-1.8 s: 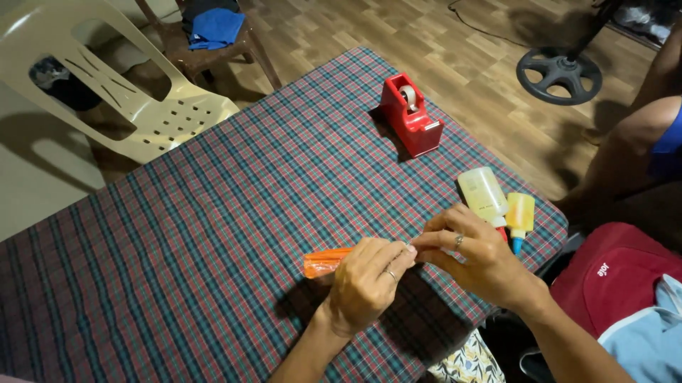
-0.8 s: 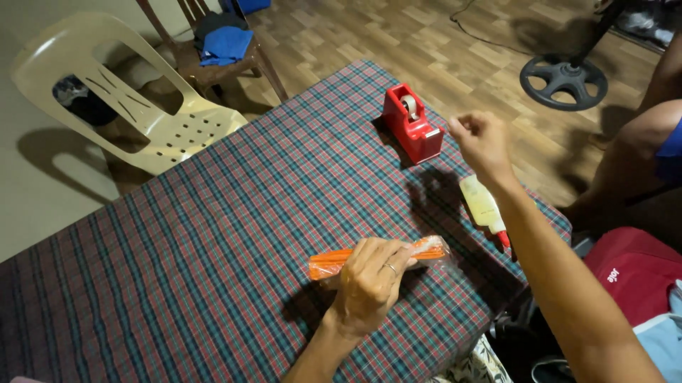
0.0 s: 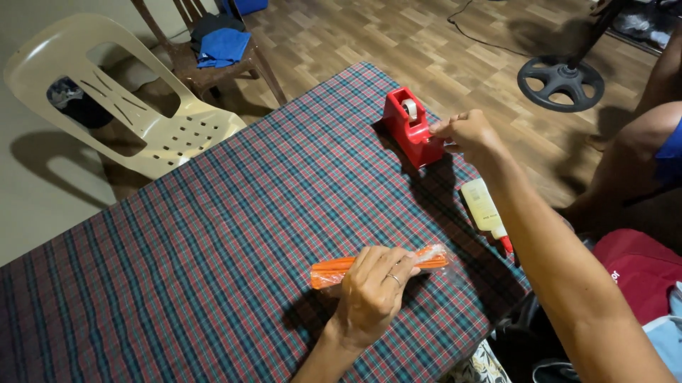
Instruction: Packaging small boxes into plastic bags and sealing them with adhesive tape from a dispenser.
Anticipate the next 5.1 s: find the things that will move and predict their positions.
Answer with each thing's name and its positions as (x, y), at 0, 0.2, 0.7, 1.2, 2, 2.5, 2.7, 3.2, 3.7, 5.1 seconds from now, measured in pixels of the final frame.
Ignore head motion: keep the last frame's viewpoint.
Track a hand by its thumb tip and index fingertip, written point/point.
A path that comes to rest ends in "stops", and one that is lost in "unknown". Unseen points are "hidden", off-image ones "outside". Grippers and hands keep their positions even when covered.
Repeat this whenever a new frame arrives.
orange and white pack in clear plastic bag: (379, 266) (381, 265) (380, 265) (381, 264) (383, 264) (382, 264) (381, 266) (374, 259) (376, 257) (385, 285)
left hand: (420, 258)/(416, 254) (420, 257)/(417, 254) (417, 257)/(416, 255) (420, 259)/(418, 254) (419, 258)/(418, 253) (420, 258)/(419, 254) (420, 258)/(417, 253) (391, 240)/(401, 248) (388, 243)/(396, 255) (422, 286)/(426, 285)
right hand: (430, 129)/(444, 132) (433, 133)/(435, 131) (439, 126)/(445, 132) (445, 141)/(445, 143) (440, 157)/(443, 163) (453, 143)/(458, 148) (497, 156)/(481, 153) (451, 231)/(439, 234) (447, 238)/(444, 246) (432, 279)/(432, 278)

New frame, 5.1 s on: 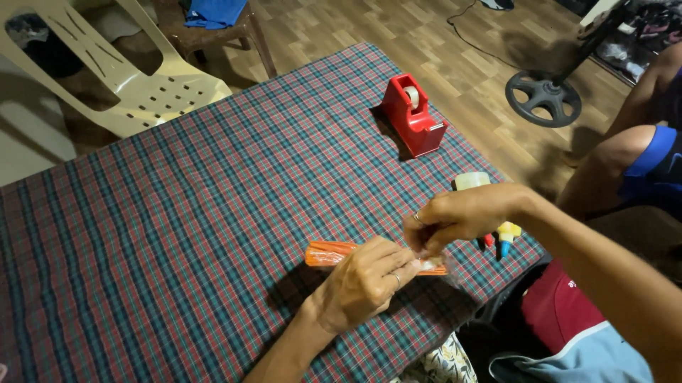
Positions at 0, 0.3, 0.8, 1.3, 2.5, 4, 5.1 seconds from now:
orange and white pack in clear plastic bag: (377, 260) (378, 252) (380, 240) (396, 244) (391, 256) stops
left hand: (417, 262)/(421, 261) (408, 248)/(418, 249) (420, 243)/(418, 244) (406, 240)/(403, 234) (389, 254)/(390, 239) (387, 249)/(382, 249) (386, 247)/(384, 247)
right hand: (423, 258)/(424, 257) (431, 246)/(425, 245) (426, 249)/(418, 231) (428, 243)/(420, 231) (404, 252)/(396, 242) (404, 235)/(399, 242) (397, 243)/(402, 250)

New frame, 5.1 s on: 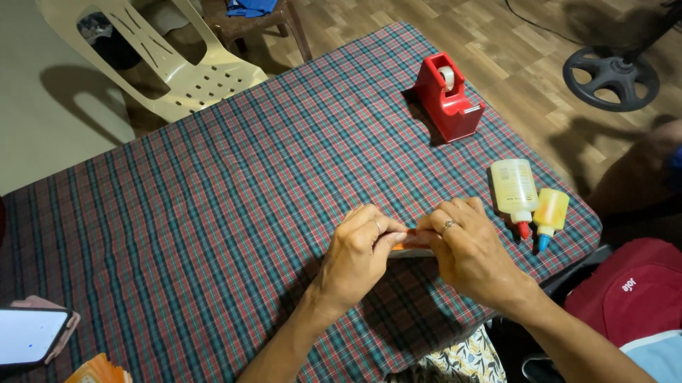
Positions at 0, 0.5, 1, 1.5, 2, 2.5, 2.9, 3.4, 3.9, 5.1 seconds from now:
left hand: (408, 234)/(405, 234) (410, 241)/(408, 234) (414, 243)/(414, 237) (413, 238)/(413, 229) (416, 235)/(414, 226) (415, 235)/(413, 227) (414, 235)/(412, 225) (414, 234)/(413, 225) (393, 220)/(406, 224) (382, 237)/(377, 267)
right hand: (419, 231)/(424, 238) (416, 228)/(418, 225) (416, 230)/(420, 230) (476, 86)/(473, 102) (474, 89)/(483, 100) (480, 115)/(481, 119) (482, 120)/(480, 125) (475, 123)/(478, 130) (468, 190)/(473, 200) (435, 226)/(425, 236)

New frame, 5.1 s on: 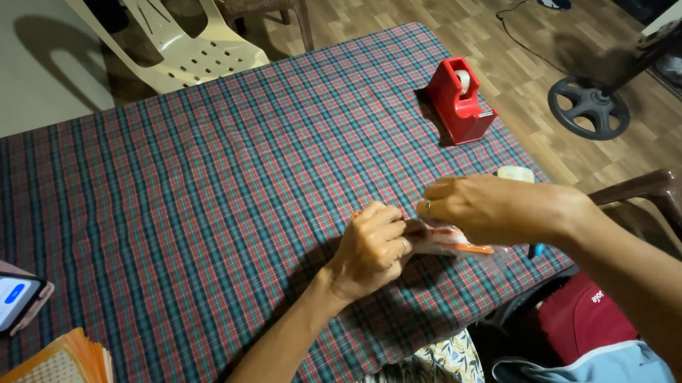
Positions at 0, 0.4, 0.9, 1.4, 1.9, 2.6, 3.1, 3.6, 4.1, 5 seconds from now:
orange and white pack in clear plastic bag: (423, 238) (427, 239) (427, 238) (409, 236) (425, 233) (427, 232) (424, 237) (426, 238) (424, 238) (430, 239)
smartphone: (15, 299) (15, 299) (15, 299) (15, 299) (15, 299) (15, 299) (15, 299) (15, 299) outside outside
left hand: (402, 225)/(393, 256) (431, 238)/(425, 242) (418, 238)/(426, 221) (381, 235)/(376, 221) (374, 238)/(367, 224) (358, 227)/(356, 238) (100, 244)/(93, 244) (10, 332)/outside (5, 322)/outside (8, 258)/outside
right hand: (450, 220)/(439, 230) (431, 230)/(408, 205) (437, 239)/(432, 224) (433, 250)/(432, 228) (387, 241)/(388, 228) (376, 238)/(372, 233) (375, 239)/(370, 235) (375, 241)/(372, 236) (378, 240)/(372, 236) (383, 239)/(378, 239)

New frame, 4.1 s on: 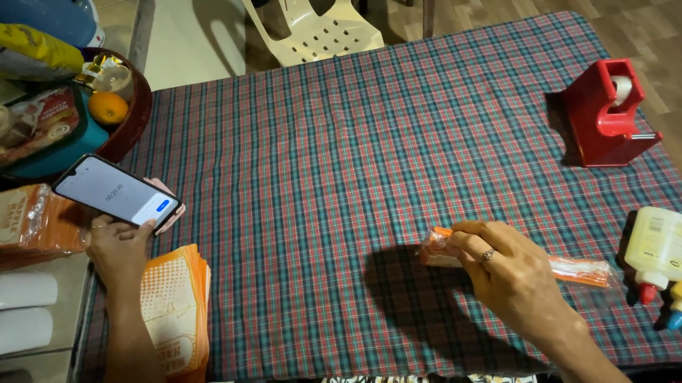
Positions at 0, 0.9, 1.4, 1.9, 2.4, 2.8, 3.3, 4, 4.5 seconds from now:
smartphone: (116, 195) (117, 193) (119, 190) (177, 126) (208, 114) stops
pink phone stand: (166, 202) (176, 211) (176, 204) (218, 136) (245, 131) (243, 122) (243, 129) stops
left hand: (153, 224)/(118, 219) (163, 179)/(67, 205) (156, 178)/(76, 214) (214, 126)/(152, 121) (241, 114)/(181, 112) (274, 113)/(184, 109) (442, 237)/(441, 232) (450, 247)/(450, 235) (444, 239)/(441, 232)
right hand: (459, 247)/(453, 240) (464, 246)/(459, 245) (464, 245)/(458, 243) (456, 241)/(454, 237) (460, 229)/(456, 232) (461, 232)/(456, 234) (460, 234)/(456, 226) (474, 234)/(465, 243) (460, 239)/(466, 229)

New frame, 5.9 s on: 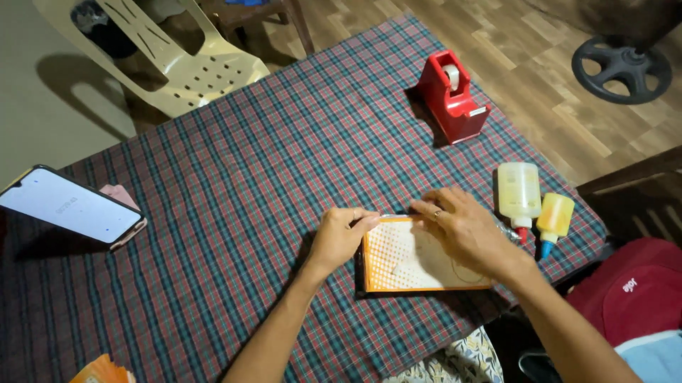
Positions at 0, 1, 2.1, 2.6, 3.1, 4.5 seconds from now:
smartphone: (70, 205) (70, 205) (31, 219) (8, 265) (38, 265) (38, 265)
pink phone stand: (124, 209) (124, 209) (92, 215) (51, 246) stops
left hand: (377, 220)/(381, 215) (375, 213)/(379, 219) (61, 228)/(26, 242) (61, 245)/outside (214, 187)/(196, 181) (383, 254)/(380, 215)
right hand: (417, 224)/(411, 207) (380, 292)/(378, 217) (378, 294)/(378, 216) (381, 293)/(378, 215) (381, 295)/(380, 216) (448, 263)/(446, 225)

